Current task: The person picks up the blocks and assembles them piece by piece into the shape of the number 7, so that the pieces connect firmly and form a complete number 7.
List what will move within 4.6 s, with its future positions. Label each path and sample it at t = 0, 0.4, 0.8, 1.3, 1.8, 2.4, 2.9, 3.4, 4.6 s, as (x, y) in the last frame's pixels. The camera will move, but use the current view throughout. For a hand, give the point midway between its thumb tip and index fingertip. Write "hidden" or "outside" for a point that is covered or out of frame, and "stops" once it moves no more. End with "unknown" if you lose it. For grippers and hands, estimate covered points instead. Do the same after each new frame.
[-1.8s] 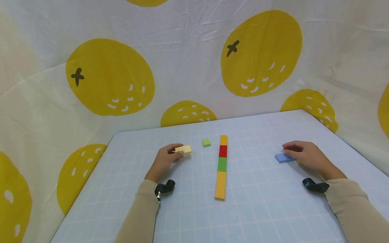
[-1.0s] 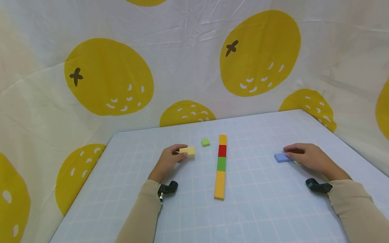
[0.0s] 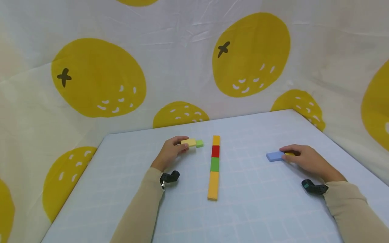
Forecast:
pale yellow rectangular block: (188, 143) (191, 140) (194, 138) (200, 135) (204, 134) (206, 134) (210, 133) stops
left hand: (188, 142) (190, 140) (193, 139) (199, 136) (203, 134) (206, 135) (209, 134) stops

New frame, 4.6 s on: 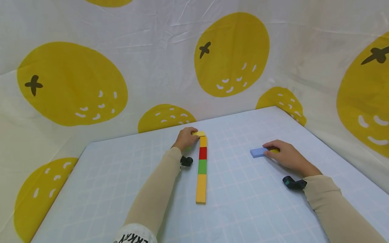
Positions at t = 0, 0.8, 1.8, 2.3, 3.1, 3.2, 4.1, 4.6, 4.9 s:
left hand: (197, 134) (198, 135) (198, 135) (198, 135) (194, 135) (192, 136) (187, 145) stops

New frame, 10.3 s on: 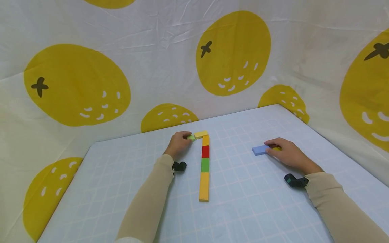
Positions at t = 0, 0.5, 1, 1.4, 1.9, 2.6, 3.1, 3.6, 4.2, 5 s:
left hand: (191, 138) (190, 139) (190, 138) (191, 138) (191, 138) (191, 137) (191, 137) (190, 136) (186, 139) (184, 151)

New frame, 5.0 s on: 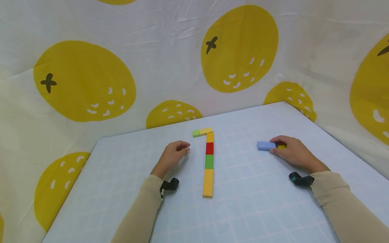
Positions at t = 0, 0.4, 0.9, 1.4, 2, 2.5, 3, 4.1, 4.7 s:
blue rectangular block: (266, 146) (267, 143) (270, 138) (266, 139) (259, 140) (248, 138) (237, 134) (227, 131) (230, 124)
left hand: (189, 148) (189, 152) (190, 158) (188, 160) (187, 161) (187, 162) (182, 165) (179, 168) (178, 168)
right hand: (271, 147) (272, 144) (275, 141) (272, 142) (262, 143) (251, 140) (239, 136) (229, 129) (231, 124)

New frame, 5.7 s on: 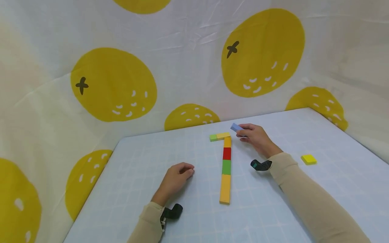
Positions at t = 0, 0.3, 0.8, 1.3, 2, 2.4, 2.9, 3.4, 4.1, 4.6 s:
blue rectangular block: (237, 128) (234, 129) (230, 129) (226, 127) (217, 127) (213, 128) (210, 127) (205, 130) (202, 133) (201, 138)
right hand: (238, 129) (235, 130) (230, 130) (227, 129) (218, 129) (214, 130) (211, 130) (206, 131) (203, 134) (201, 136)

